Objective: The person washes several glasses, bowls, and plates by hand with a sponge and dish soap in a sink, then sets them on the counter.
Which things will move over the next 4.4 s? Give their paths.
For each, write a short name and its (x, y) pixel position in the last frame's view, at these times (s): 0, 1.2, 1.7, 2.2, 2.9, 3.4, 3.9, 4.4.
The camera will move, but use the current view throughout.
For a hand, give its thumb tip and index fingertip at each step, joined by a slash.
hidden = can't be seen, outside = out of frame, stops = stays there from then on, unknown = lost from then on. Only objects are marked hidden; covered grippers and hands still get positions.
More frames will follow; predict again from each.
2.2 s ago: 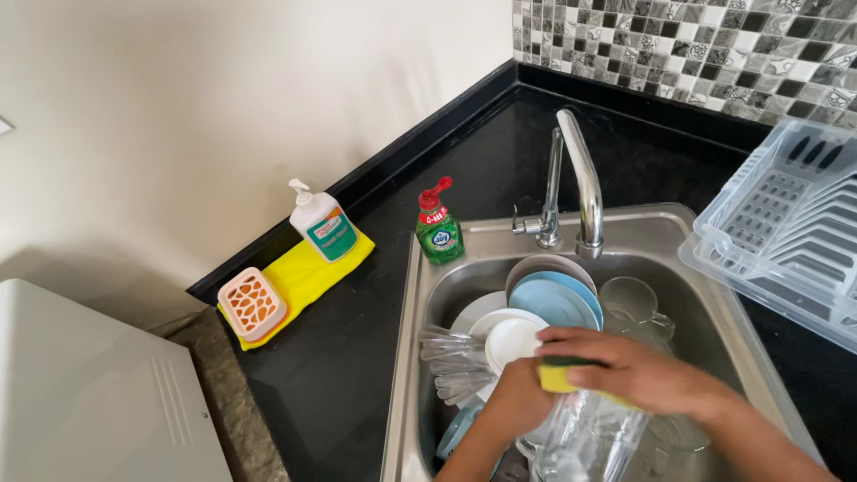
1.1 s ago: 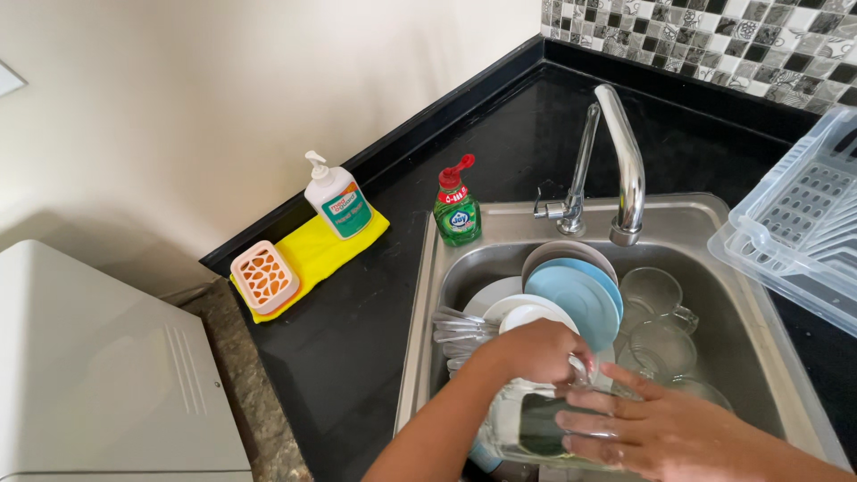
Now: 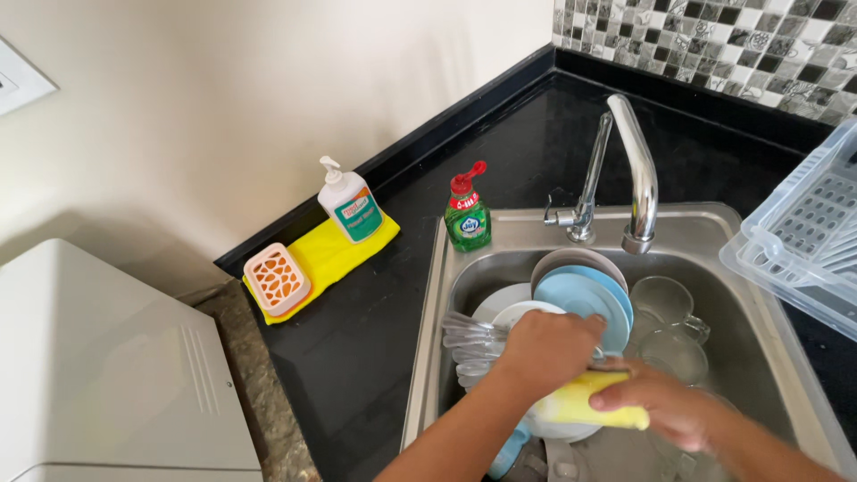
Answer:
yellow and green sponge: (589, 400) (601, 314) (602, 353) (593, 343) (585, 351) (568, 385) (591, 415) (624, 399)
clear glass mug: (569, 395) (615, 382) (592, 395) (608, 381) (577, 373) (587, 404) (571, 351) (535, 340)
left hand: (578, 344)/(583, 331) (574, 386)/(568, 333) (551, 390)/(547, 350) (574, 363)/(559, 343) (544, 387)/(536, 352) (560, 372)/(563, 363) (514, 328)/(522, 314) (479, 340)/(493, 315)
right hand: (597, 403)/(581, 374) (608, 331)/(585, 311) (603, 396)/(585, 356) (621, 340)/(600, 341) (591, 382)/(571, 354) (576, 447)/(546, 397) (619, 397)/(573, 378) (620, 401)/(626, 372)

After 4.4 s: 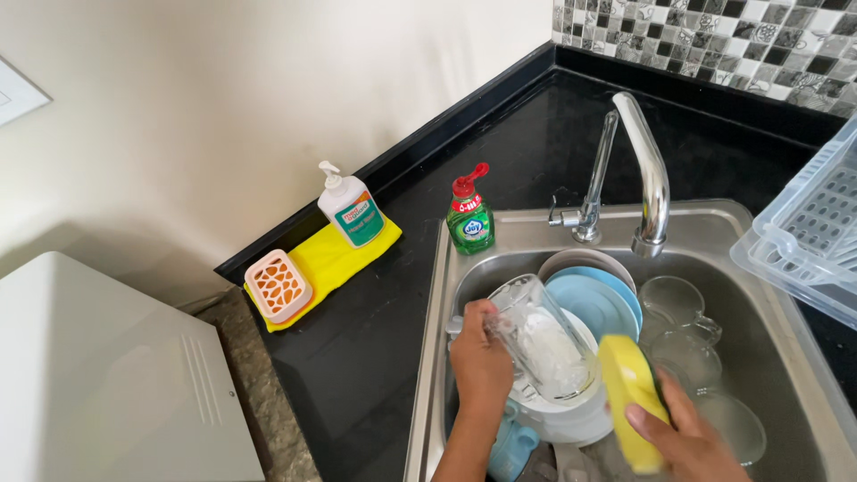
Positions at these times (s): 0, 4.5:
clear glass mug: (540, 340) (406, 221)
left hand: (483, 342)/(496, 316) (322, 279)/(256, 268)

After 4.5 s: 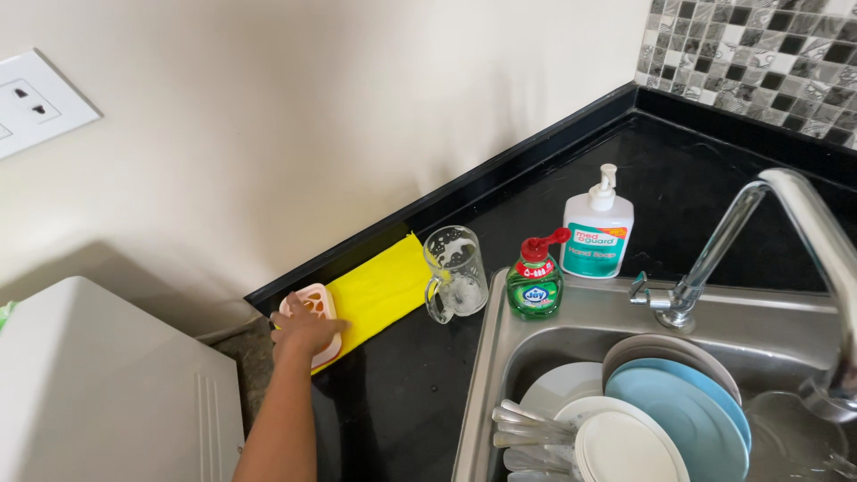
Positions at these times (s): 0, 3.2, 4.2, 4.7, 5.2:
yellow and green sponge: hidden outside outside (626, 444) (678, 474)
pink soap dish: (311, 323) (790, 321) stops
left hand: (355, 322)/(288, 300) outside outside outside/(553, 476) outside/(583, 442)

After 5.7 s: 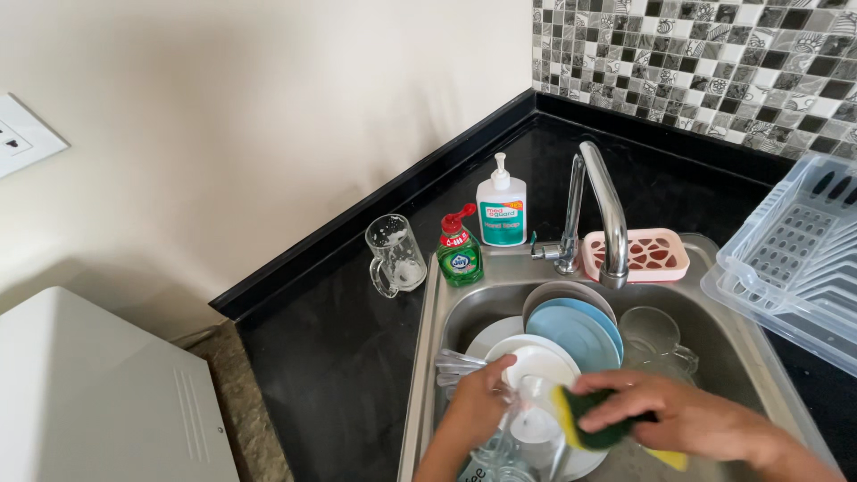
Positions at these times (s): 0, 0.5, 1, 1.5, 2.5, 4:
yellow and green sponge: (603, 422) (600, 406) (600, 440) (527, 466) (639, 373) (587, 348)
clear glass mug: (525, 431) (527, 432) (555, 446) (559, 467) (571, 392) (592, 427)
left hand: (499, 396)/(514, 358) (494, 391)/(512, 336) (557, 385)/(572, 355) (571, 419)/(601, 420) (539, 356)/(570, 315) (563, 404)/(547, 367)
right hand: (642, 427)/(583, 424) (605, 417)/(569, 388) (637, 418)/(633, 429) outside (636, 362)/(608, 340) (584, 375)/(573, 332)

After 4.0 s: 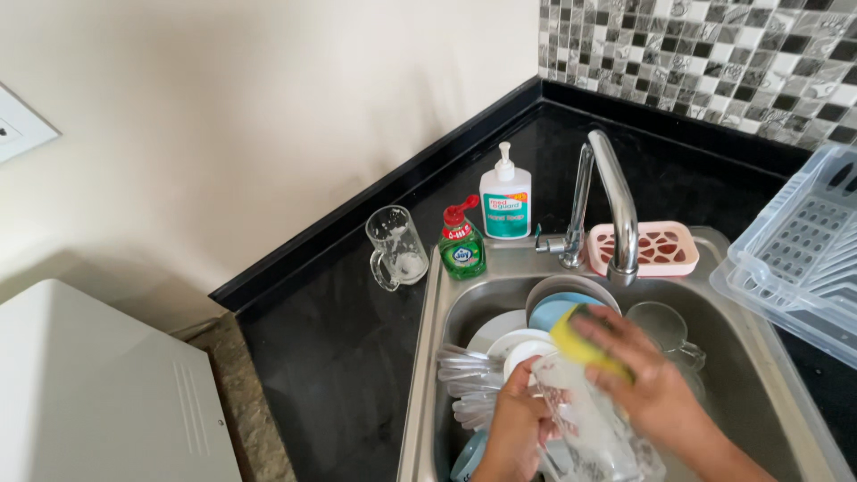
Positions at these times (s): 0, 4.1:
yellow and green sponge: (591, 343) (769, 384)
clear glass mug: (593, 422) (415, 202)
left hand: (565, 398)/(549, 361) (685, 481)/(655, 402)
right hand: (588, 371)/(577, 326) (778, 387)/(778, 344)

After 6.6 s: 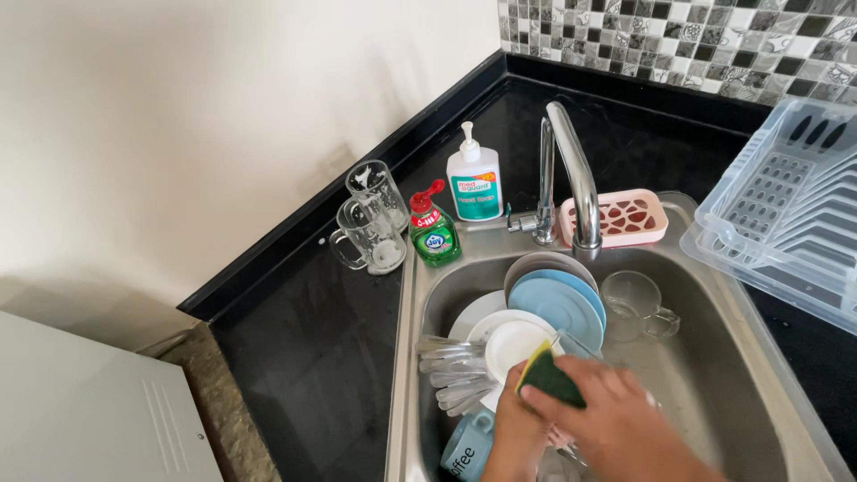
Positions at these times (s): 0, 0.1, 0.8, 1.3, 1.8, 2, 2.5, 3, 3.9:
yellow and green sponge: (549, 379) (569, 329) (571, 354) (585, 415) (596, 382) (554, 408) (584, 390) (603, 408) (534, 442)
clear glass mug: (576, 388) (590, 401) (573, 398) (549, 371) (546, 395) (569, 384) (572, 448) (559, 436) (575, 444)
left hand: (536, 383)/(535, 363) (551, 407)/(544, 372) (533, 400)/(530, 356) (502, 349)/(503, 312) (508, 376)/(515, 341) (536, 373)/(538, 344) (555, 389)/(564, 329) (526, 379)/(539, 318) (572, 389)/(627, 361)
right hand: (556, 399)/(536, 379) (555, 352)/(555, 342) (579, 396)/(556, 356) (583, 420)/(572, 381) (616, 432)/(572, 392) (551, 443)/(551, 390) (619, 416)/(576, 386) (640, 429)/(593, 421) outside/(554, 457)

